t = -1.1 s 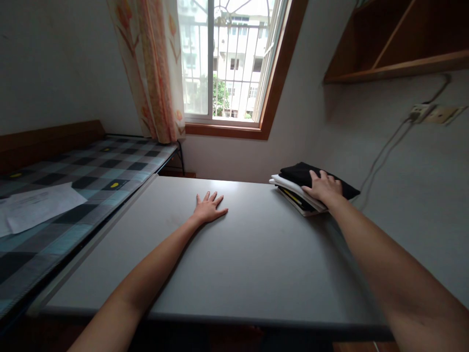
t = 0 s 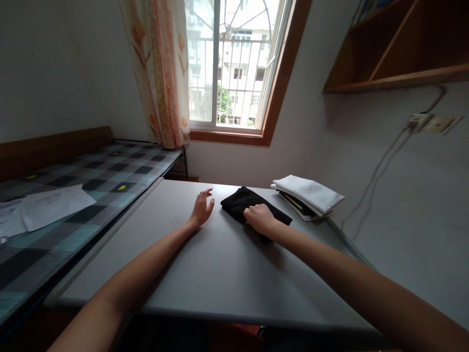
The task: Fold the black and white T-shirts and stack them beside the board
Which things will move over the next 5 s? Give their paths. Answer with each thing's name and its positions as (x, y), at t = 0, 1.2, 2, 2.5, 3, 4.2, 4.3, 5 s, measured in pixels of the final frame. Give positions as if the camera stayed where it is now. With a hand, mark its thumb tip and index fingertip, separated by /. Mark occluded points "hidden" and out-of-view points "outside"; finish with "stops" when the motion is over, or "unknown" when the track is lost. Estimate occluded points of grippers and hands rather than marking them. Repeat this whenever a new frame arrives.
black T-shirt with pink print: (251, 205) (233, 228) (234, 199) (235, 161) (228, 187) (219, 212) (209, 203) (166, 211)
left hand: (212, 199)/(213, 189) (230, 223)/(239, 217) (237, 219)/(235, 216) (218, 183)/(210, 160) (230, 190)/(214, 156) (215, 189)/(211, 165) (205, 187)/(202, 164) (184, 214)/(183, 194)
right hand: (247, 218)/(250, 218) (245, 215)/(243, 215) (250, 130)/(248, 131) (284, 94)/(280, 98) (252, 142)/(249, 141) (231, 172)/(227, 183) (239, 172)/(235, 183) (308, 200)/(308, 196)

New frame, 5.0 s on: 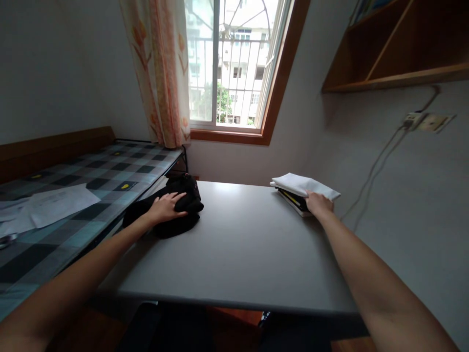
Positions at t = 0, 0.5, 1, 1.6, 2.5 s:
black T-shirt with pink print: (170, 207) (158, 202) (149, 204) stops
white T-shirt: (306, 187) (288, 170) (240, 186) (243, 215) (245, 215)
left hand: (187, 211)/(186, 192) (183, 202)/(175, 187) (207, 194)/(208, 195) (233, 233)/(237, 217) (199, 197)/(198, 201)
right hand: (305, 197)/(305, 193) (306, 159)/(306, 159) (246, 193)/(251, 187) (267, 183)/(271, 190) (283, 203)/(281, 202)

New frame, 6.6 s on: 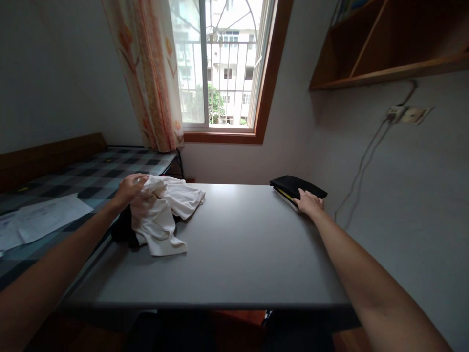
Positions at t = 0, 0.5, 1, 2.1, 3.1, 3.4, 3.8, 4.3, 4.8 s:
white T-shirt: (168, 227) (171, 253) stops
plain black T-shirt: (297, 187) (275, 172) (235, 201) (234, 225) (220, 216) (235, 209) (236, 206) (216, 206) (226, 209)
right hand: (295, 198)/(298, 191) (289, 175)/(290, 177) (262, 181)/(264, 186) (240, 224)/(237, 226) (240, 210)/(239, 213) (254, 176)/(252, 177) (237, 164)/(235, 163) (260, 221)/(257, 214) (227, 180)/(226, 178)

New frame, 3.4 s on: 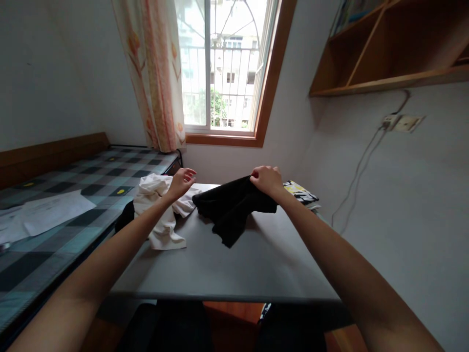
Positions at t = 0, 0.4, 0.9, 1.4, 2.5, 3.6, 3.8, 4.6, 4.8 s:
plain black T-shirt: (233, 205) (233, 201) (215, 201) (224, 202) (173, 208) (164, 199) stops
black T-shirt with yellow and white print: (300, 193) (300, 193) (300, 193) (300, 193) (293, 193) (222, 200) (226, 197) (237, 204) (241, 211)
left hand: (196, 178)/(195, 175) (231, 183)/(234, 166) (201, 159)/(205, 164) (234, 184)/(232, 164) (182, 198)/(176, 184) (219, 199)/(216, 184) unknown
right hand: (252, 176)/(250, 178) (236, 165)/(235, 164) (256, 220)/(254, 213) (226, 179)/(225, 178) (292, 204)/(292, 201) (236, 191)/(232, 200) (257, 194)/(255, 199) (266, 203)/(261, 190) (271, 216)/(265, 199)

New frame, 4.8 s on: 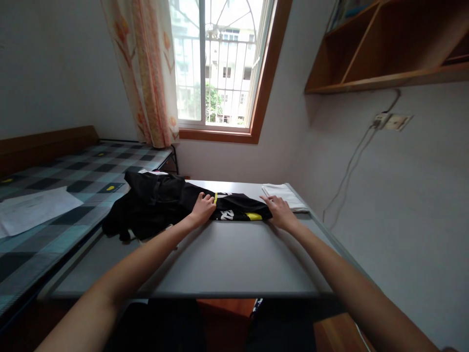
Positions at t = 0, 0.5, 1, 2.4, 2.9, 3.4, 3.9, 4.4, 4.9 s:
black T-shirt with yellow and white print: (234, 207) (231, 210) (235, 212) (224, 202) (141, 191) (151, 196) stops
white T-shirt: (286, 197) (286, 197) (286, 197) (286, 197) (281, 199) (262, 208) (240, 219) (245, 222) (239, 221)
left hand: (212, 206)/(213, 208) (229, 192)/(232, 192) (236, 222)/(236, 215) (226, 186)/(223, 170) (161, 161)/(151, 144) (175, 180)/(174, 175) (215, 210)/(215, 212) (224, 228)/(230, 220) (212, 220)/(220, 220)
right hand: (265, 213)/(259, 196) (235, 191)/(230, 190) (245, 178)/(237, 170) (232, 174)/(226, 162) (270, 191)/(275, 184) unknown

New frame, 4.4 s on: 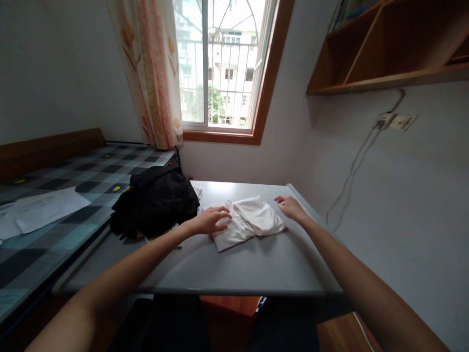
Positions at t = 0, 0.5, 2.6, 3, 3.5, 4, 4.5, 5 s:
white T-shirt: (247, 221) (242, 220) (239, 200) (156, 171) (150, 185) (156, 183) (161, 188) (161, 188)
left hand: (227, 227)/(232, 220) (216, 220)/(223, 220) (250, 186)/(243, 167) (181, 152)/(166, 134) (188, 188)/(184, 178) (193, 178)/(189, 179) (238, 219)/(237, 211) (238, 226)/(234, 210)
right hand: (275, 205)/(271, 203) (267, 205)/(263, 203) (249, 164)/(243, 163) (261, 181)/(260, 180) (254, 195)/(252, 194) (265, 200)/(265, 198) (269, 204)/(266, 203) (255, 207)/(264, 201)

